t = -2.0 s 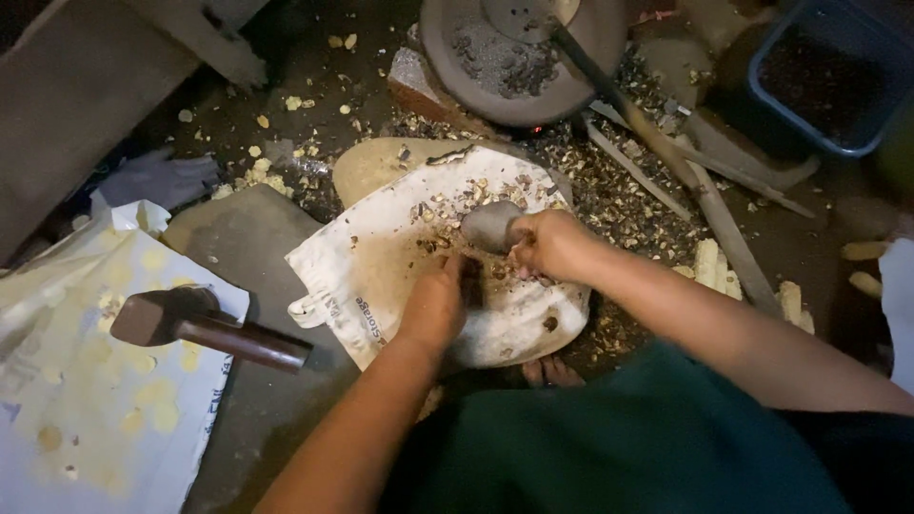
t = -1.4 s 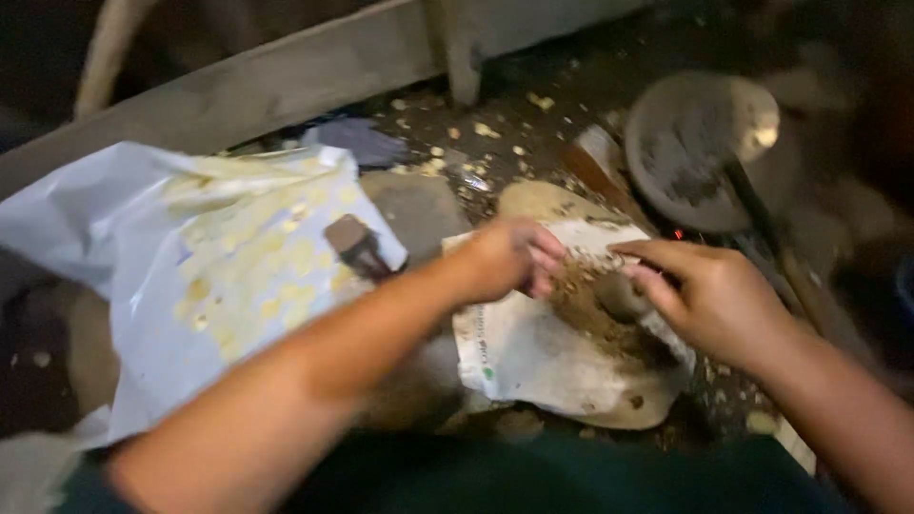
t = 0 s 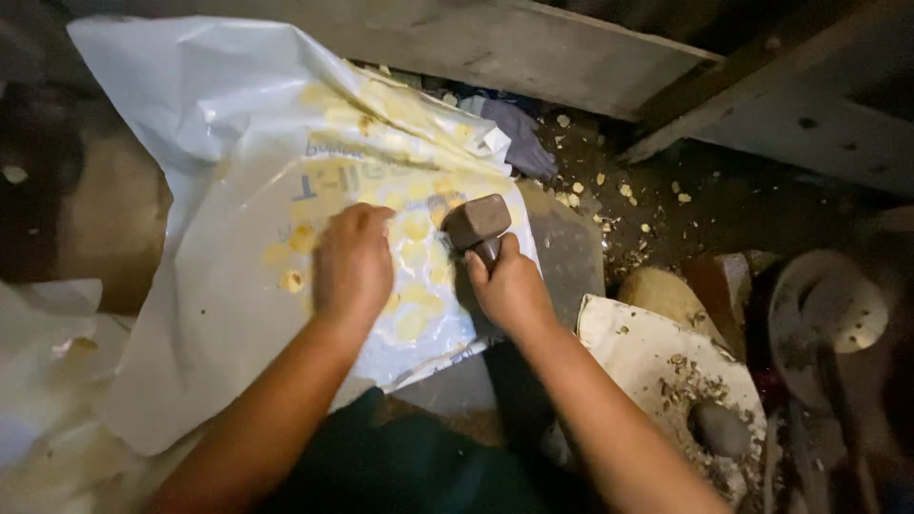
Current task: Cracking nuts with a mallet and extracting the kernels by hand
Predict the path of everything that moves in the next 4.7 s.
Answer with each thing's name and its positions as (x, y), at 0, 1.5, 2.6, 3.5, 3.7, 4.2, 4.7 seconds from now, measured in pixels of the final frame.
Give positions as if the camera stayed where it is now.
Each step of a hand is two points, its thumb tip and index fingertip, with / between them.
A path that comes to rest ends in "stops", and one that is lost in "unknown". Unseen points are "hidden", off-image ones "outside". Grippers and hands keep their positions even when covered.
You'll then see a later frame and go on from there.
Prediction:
round grey stone: (718, 428) hidden outside (689, 462) stops
brown mallet: (480, 228) (485, 285) stops
white cloth tote bag: (671, 385) (671, 385) outside (664, 408) (647, 408) stops
perforated metal skimmer: (835, 364) (835, 364) (835, 364) (835, 364) (840, 368) (912, 412) outside
white plastic sheet with flattened kernels: (307, 214) (467, 229) stops
left hand: (396, 233)/(394, 213) (560, 323)/(582, 243) outside (681, 420)/(684, 399) (690, 430)/(686, 407) (708, 437)/(706, 426) (692, 431)/(694, 415)
right hand: (472, 258)/(500, 249) (750, 424)/(774, 415) outside (861, 466)/(859, 465) (867, 479)/(857, 467) outside outside

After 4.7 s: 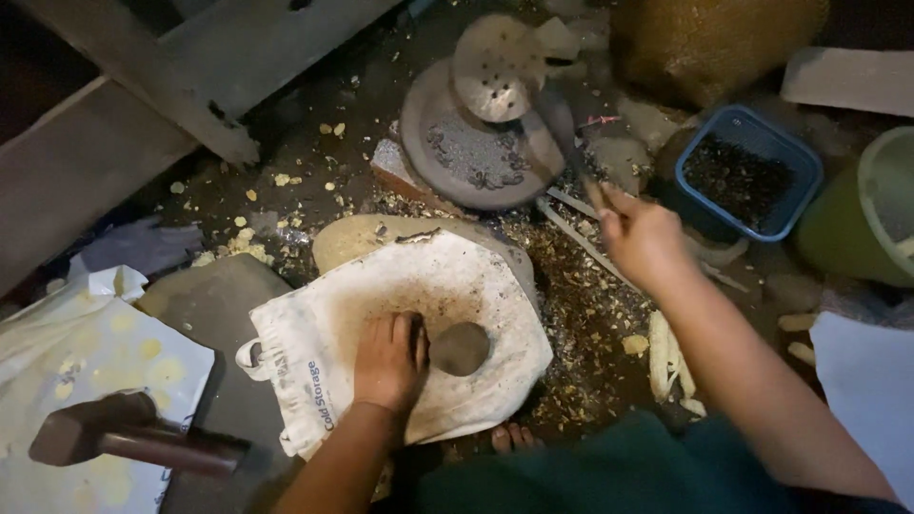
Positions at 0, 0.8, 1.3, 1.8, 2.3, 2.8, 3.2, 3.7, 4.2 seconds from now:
perforated metal skimmer: (540, 117) (513, 159) (532, 150) (501, 176) (519, 162) (523, 159) (513, 158) stops
left hand: (424, 334)/(416, 321) (427, 349)/(433, 321) (422, 350)/(431, 311) (415, 343)/(427, 325) (425, 350)/(425, 323) (421, 344)/(423, 324) (420, 344)/(420, 323) (418, 349)/(421, 325) (397, 323)/(403, 306)
right hand: (603, 226)/(601, 198) (600, 232)/(595, 221) (601, 228)/(600, 222) (587, 241)/(585, 227) (612, 215)/(614, 218) (642, 178)/(666, 209) (625, 188)/(642, 209) (617, 202)/(632, 223) (618, 206)/(632, 225)

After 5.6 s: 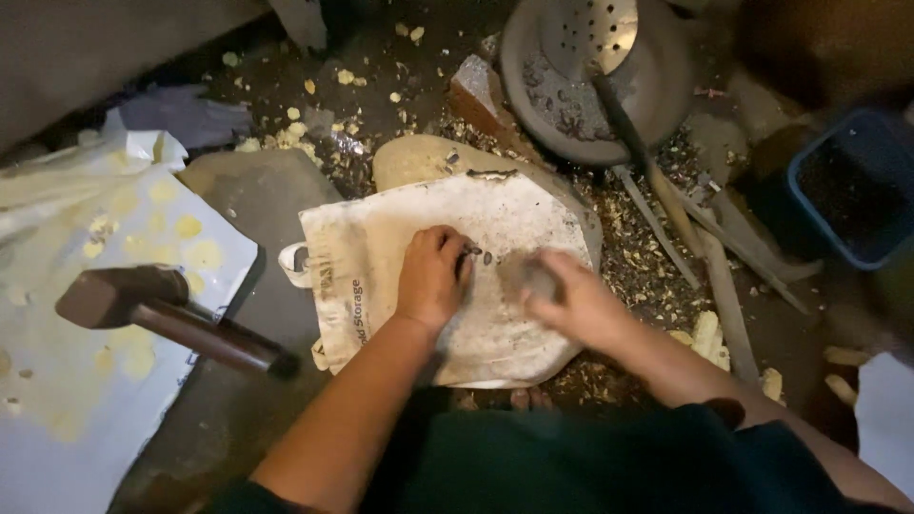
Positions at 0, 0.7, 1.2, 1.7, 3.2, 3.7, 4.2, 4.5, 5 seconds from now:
round grey stone: (534, 281) (500, 239) (495, 250) (495, 242) (476, 233) (459, 250) (478, 251) (503, 231) (477, 225)
left hand: (471, 262)/(469, 251) (464, 266)/(462, 250) (472, 269)/(465, 242) (462, 259)/(456, 250) (440, 255)/(440, 246) (434, 263)/(431, 239) (448, 246)/(448, 238) (458, 247)/(453, 239) (427, 250)/(426, 237)
right hand: (524, 321)/(520, 271) (492, 254)/(494, 224) (488, 265)/(489, 225) (490, 258)/(492, 226) (470, 251)/(479, 220) (461, 268)/(455, 228) (477, 270)/(477, 233) (494, 252)/(505, 217) (468, 238)/(478, 205)

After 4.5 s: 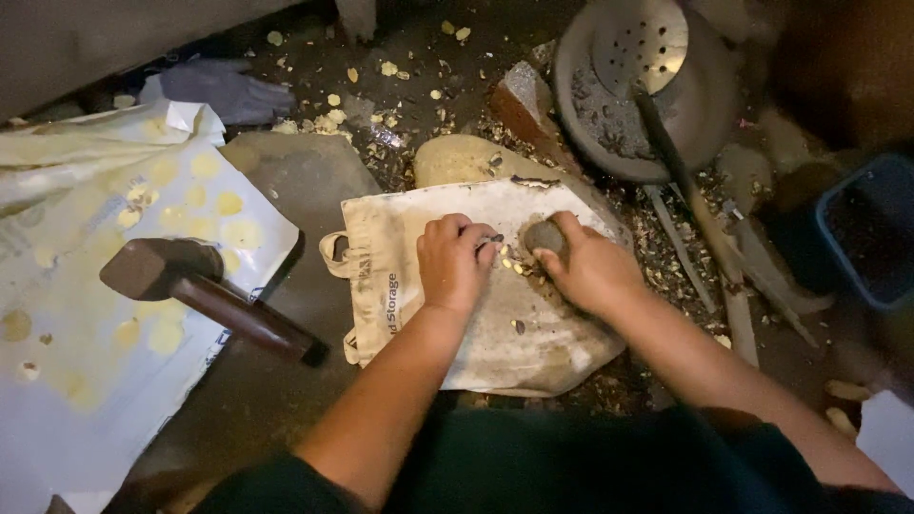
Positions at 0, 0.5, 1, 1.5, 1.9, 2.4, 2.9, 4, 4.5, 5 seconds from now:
round grey stone: (543, 238) (517, 231) (525, 237) (501, 221) (532, 218) (526, 238) (532, 236) (590, 239) stops
handful of yellow kernels: (511, 264) (511, 264) (511, 264) (511, 264) (511, 264) (511, 264) (511, 264) (511, 264) (467, 238) (472, 256)
left hand: (494, 251)/(490, 242) (464, 251)/(465, 238) (490, 251)/(480, 238) (461, 252)/(460, 246) (470, 240)/(468, 235) (495, 246)/(493, 239) (512, 256)/(501, 244) (482, 267)/(482, 248) (463, 244)/(471, 233) (501, 280)/(500, 287)
right hand: (538, 259)/(550, 225) (513, 244)/(523, 211) (523, 255)/(528, 223) (499, 238)/(508, 210) (524, 237)/(539, 211) (532, 258)/(532, 217) (535, 256)/(549, 229) (519, 286)/(526, 271) (616, 166)/(626, 157) (518, 275)/(512, 260)

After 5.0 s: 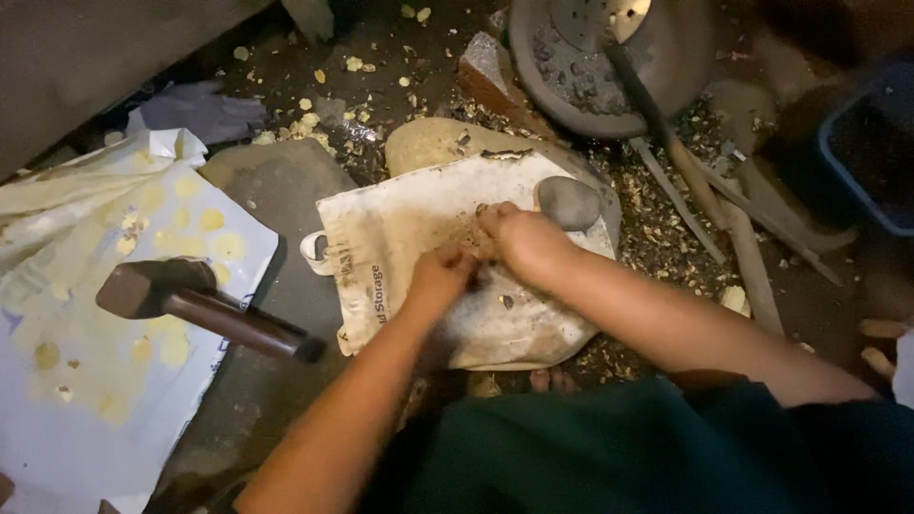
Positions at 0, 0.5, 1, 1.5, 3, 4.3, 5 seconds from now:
brown mallet: (177, 298) (177, 298) (177, 298) (177, 298) (162, 271) (195, 333) (193, 360)
handful of yellow kernels: (441, 238) (449, 254) (462, 256) (471, 250) (73, 391) hidden hidden
left hand: (482, 258)/(484, 265) (450, 229)/(464, 230) (461, 229)/(478, 237) (462, 234)/(484, 226) (133, 370)/(121, 359) (131, 396)/(125, 395) (104, 410)/(105, 401)
right hand: (498, 251)/(492, 236) (511, 313)/(507, 294) (539, 205)/(540, 185) (523, 218)/(523, 197) (168, 318)/(197, 280) (199, 377)/(230, 328) (201, 398)/(230, 359)

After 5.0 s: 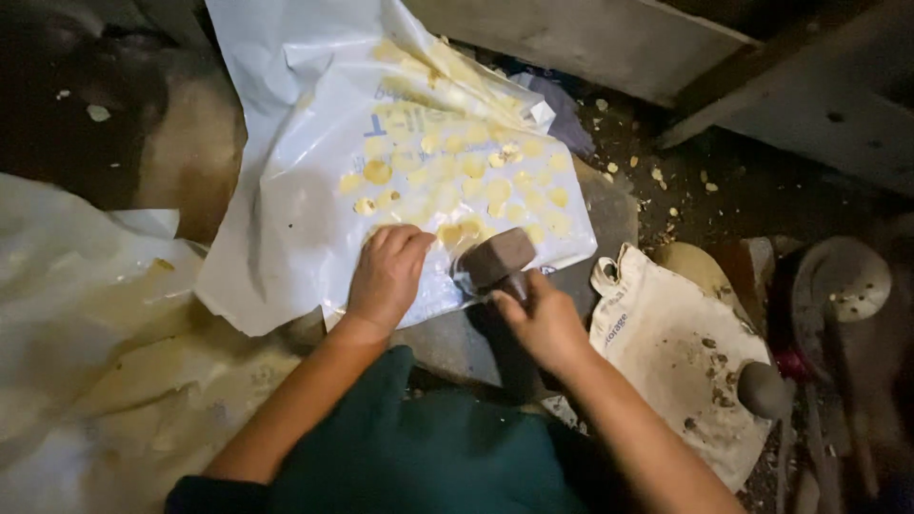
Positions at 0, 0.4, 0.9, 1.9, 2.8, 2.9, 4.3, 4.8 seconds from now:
brown mallet: (498, 264) (492, 258) (463, 296) (467, 258) (487, 216) (524, 238) (592, 216) (573, 227)
left hand: (423, 241)/(431, 236) (428, 277)/(440, 264) (401, 253)/(406, 233) (399, 258)/(405, 243) (407, 273)/(400, 238) (410, 274)/(402, 236) (496, 240)/(484, 180) (434, 215)/(418, 164)
right hand: (493, 296)/(518, 286) (489, 294)/(513, 287) (463, 333)/(496, 303) (460, 301)/(487, 291) (476, 271)/(503, 257) (488, 285)/(513, 266) (564, 252)/(585, 254) (590, 293)/(608, 280)

